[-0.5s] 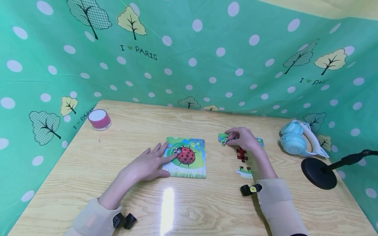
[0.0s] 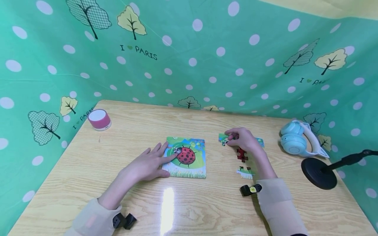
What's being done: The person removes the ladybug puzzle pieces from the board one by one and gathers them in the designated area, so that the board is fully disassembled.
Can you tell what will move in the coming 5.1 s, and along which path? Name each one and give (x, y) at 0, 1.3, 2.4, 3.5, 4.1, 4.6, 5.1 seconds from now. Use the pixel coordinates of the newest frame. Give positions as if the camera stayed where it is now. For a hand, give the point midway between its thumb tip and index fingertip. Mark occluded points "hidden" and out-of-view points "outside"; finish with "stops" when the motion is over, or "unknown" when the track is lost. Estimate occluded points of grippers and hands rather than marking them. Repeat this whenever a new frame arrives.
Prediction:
right hand: (225, 139) (185, 136) (172, 153) (170, 155) (172, 153) (172, 152) (176, 150)

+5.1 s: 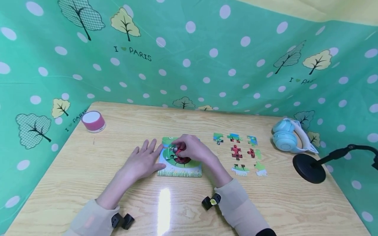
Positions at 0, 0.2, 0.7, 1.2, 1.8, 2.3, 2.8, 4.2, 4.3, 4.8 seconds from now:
puzzle piece with ladybug head: (169, 153) (172, 149) (191, 146) (213, 146) (218, 150) (218, 150) (219, 151) hidden hidden (219, 151)
right hand: (172, 150) (174, 148) (192, 147) (214, 147) (219, 151) (220, 151) (220, 151) (191, 140) (189, 141) (170, 155)

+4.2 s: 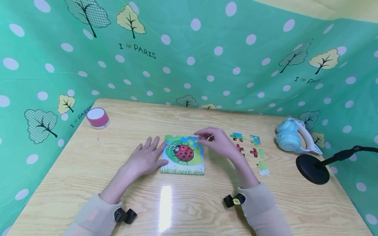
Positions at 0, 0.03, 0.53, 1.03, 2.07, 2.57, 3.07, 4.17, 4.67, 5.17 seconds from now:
white and green corner puzzle piece: (168, 167) (168, 167) (168, 167) (168, 167) (169, 166) (169, 165) (169, 165) (204, 157) (220, 163) (223, 163)
right hand: (194, 139) (193, 139) (173, 152) (171, 160) (170, 163) (170, 164) (169, 163) (205, 155) (221, 161) (223, 162)

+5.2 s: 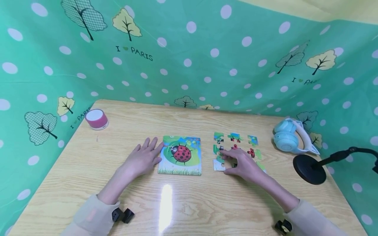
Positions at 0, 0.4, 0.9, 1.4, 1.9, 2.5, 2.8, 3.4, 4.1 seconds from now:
right hand: (220, 162) (220, 162) (213, 165) (195, 192) (203, 219) (206, 227) stops

